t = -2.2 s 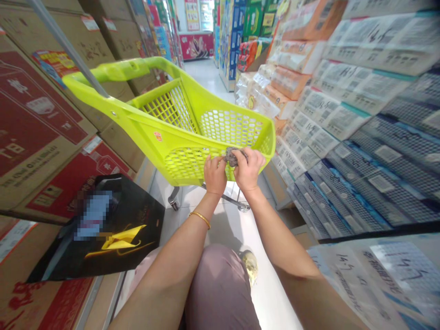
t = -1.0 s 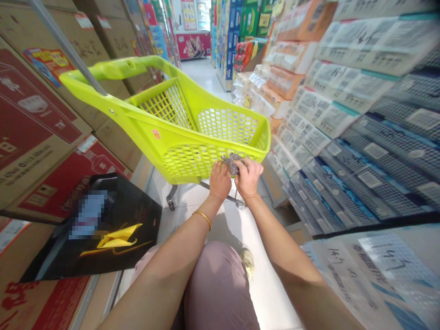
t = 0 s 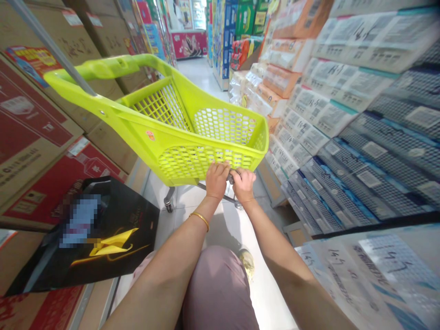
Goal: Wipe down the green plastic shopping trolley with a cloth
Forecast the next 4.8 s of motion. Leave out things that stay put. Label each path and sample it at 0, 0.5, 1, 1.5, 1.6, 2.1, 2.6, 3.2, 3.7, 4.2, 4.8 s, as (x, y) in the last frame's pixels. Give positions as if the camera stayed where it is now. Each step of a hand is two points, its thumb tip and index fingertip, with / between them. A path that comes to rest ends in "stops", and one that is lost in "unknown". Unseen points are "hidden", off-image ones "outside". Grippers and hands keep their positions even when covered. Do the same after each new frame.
grey cloth: (232, 176) (233, 163) (232, 178) (233, 161) (232, 165) (233, 165) (231, 169) (238, 147) (242, 143) (220, 146) (228, 150)
left hand: (227, 171)/(231, 167) (227, 170)/(229, 170) (228, 170)/(230, 169) (226, 169)/(228, 171) (225, 170)/(228, 172) (227, 170)/(231, 170) (225, 169)/(229, 172) (227, 152)/(229, 147) (216, 137)/(219, 141) (211, 142)/(216, 147) (210, 145)/(216, 150)
right hand: (234, 177)/(229, 173) (240, 163)/(233, 159) (237, 179)/(230, 176) (240, 164)/(233, 158) (238, 169)/(231, 164) (239, 167)/(233, 162) (237, 175)/(231, 168) (247, 155)/(240, 140) (251, 150)/(244, 139) (229, 153)/(221, 139) (236, 158)/(230, 144)

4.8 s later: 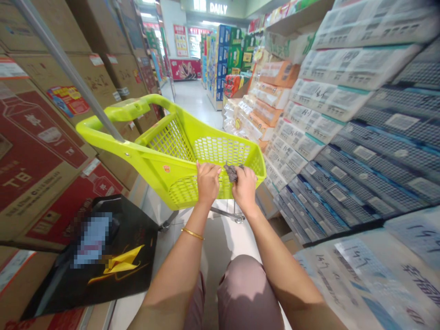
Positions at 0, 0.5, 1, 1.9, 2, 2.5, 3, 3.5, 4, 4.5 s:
green plastic shopping trolley: (196, 158) (195, 158) (194, 158) (194, 159) (194, 158) (191, 159) (191, 158) (188, 157) stops
grey cloth: (232, 172) (234, 174) (233, 173) (228, 169) (220, 169) (233, 170) (205, 166) (204, 167) (208, 168) (196, 167)
left hand: (218, 169)/(223, 173) (218, 170)/(222, 172) (217, 170)/(221, 173) (219, 172)/(223, 172) (218, 172)/(221, 173) (195, 165)/(191, 168) (192, 165)/(192, 169) (190, 166)/(191, 168) (191, 165)/(192, 170) (187, 168)/(188, 170)
right hand: (239, 179)/(233, 168) (241, 181)/(234, 169) (240, 180)/(233, 168) (235, 177)/(229, 166) (228, 176)/(222, 165) (240, 179)/(233, 167) (200, 169)/(205, 162) (210, 176)/(201, 164) (211, 173)/(209, 162) (199, 174)/(194, 162)

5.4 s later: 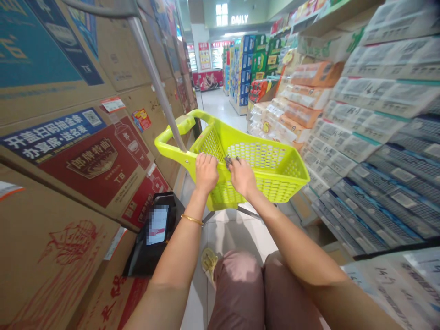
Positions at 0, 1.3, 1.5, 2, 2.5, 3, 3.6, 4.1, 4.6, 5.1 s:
grey cloth: (229, 162) (221, 156) (224, 162) (248, 166) (222, 161) (244, 167) (218, 161) (243, 166) (240, 163) (243, 167)
left hand: (215, 161)/(218, 165) (221, 162)/(221, 166) (219, 164)/(221, 167) (220, 164)/(223, 166) (221, 164)/(222, 166) (216, 164)/(218, 159) (213, 162)/(215, 162) (217, 162)/(216, 161) (240, 168)/(241, 170) (240, 168)/(239, 171)
right hand: (231, 166)/(229, 161) (222, 159)/(220, 155) (225, 166)/(221, 158) (248, 171)/(246, 163) (223, 163)/(220, 156) (246, 172)/(242, 164) (219, 167)/(215, 156) (245, 173)/(240, 163) (243, 166)/(240, 160) (245, 172)/(241, 162)

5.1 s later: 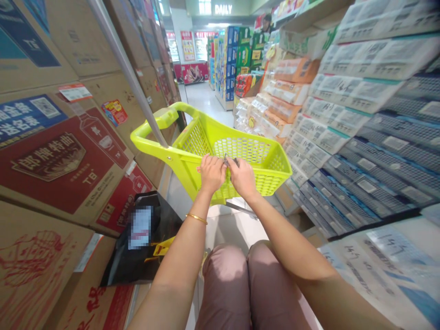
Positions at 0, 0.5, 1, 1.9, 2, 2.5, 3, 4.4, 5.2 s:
green plastic shopping trolley: (215, 154) (216, 155) (216, 154) (217, 155) (219, 157) (221, 161) (222, 165) (223, 167) (226, 160)
grey cloth: (228, 162) (250, 167) (223, 162) (247, 168) (245, 169) (248, 175) (273, 185) (265, 195) (265, 188)
left hand: (226, 164)/(225, 166) (225, 164)/(225, 166) (222, 163)/(220, 168) (218, 162)/(219, 165) (225, 167)/(227, 167) (242, 177)/(244, 181) (244, 179)/(245, 182) (244, 188)/(247, 185) (257, 192)/(260, 185)
right hand: (230, 167)/(227, 158) (251, 172)/(248, 163) (225, 167)/(221, 158) (248, 175)/(244, 164) (247, 175)/(243, 164) (251, 181)/(246, 170) (273, 189)/(268, 180) (264, 201)/(262, 188) (267, 197)/(263, 183)

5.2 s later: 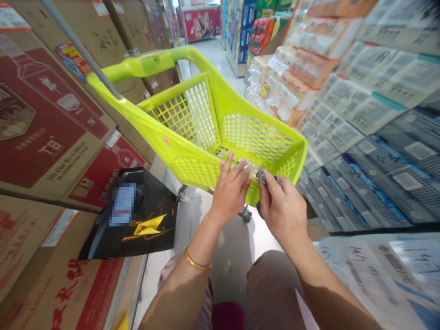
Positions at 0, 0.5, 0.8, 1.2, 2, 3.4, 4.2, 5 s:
green plastic shopping trolley: (213, 133) (210, 136) (211, 138) (218, 139) (238, 127) (236, 132) (230, 124) (236, 120)
grey cloth: (262, 176) (251, 184) (265, 191) (271, 188) (241, 178) (276, 172) (250, 164) (248, 162)
left hand: (250, 180)/(257, 171) (251, 189)/(256, 181) (254, 185)/(255, 184) (259, 180)/(256, 184) (238, 173)/(243, 174) (250, 186)/(248, 189) (226, 174)/(234, 173) (228, 172)/(236, 173)
right hand: (262, 188)/(260, 169) (252, 196)/(250, 176) (267, 202)/(261, 184) (275, 196)/(267, 181) (242, 185)/(236, 170) (278, 176)/(271, 166) (252, 170)/(247, 159) (245, 169)/(243, 158)

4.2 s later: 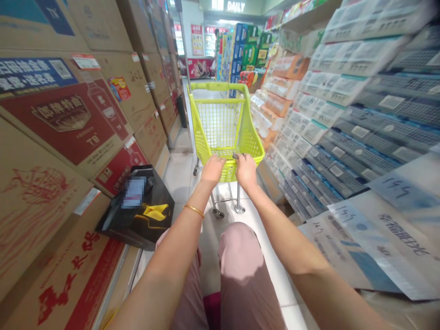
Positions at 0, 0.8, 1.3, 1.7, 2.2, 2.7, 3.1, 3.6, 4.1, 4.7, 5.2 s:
grey cloth: (236, 157) (235, 154) (231, 158) (238, 154) (234, 157) (224, 156) (232, 162) (225, 163) (223, 163) (220, 163) (236, 161)
right hand: (237, 160)/(235, 154) (233, 158)/(232, 153) (232, 160)/(232, 156) (238, 155)/(237, 153) (234, 157)/(235, 155) (226, 156)/(225, 154) (236, 167)/(232, 155) (223, 165)/(223, 154) (226, 163)/(220, 158) (224, 163)/(220, 156) (236, 162)/(233, 156)

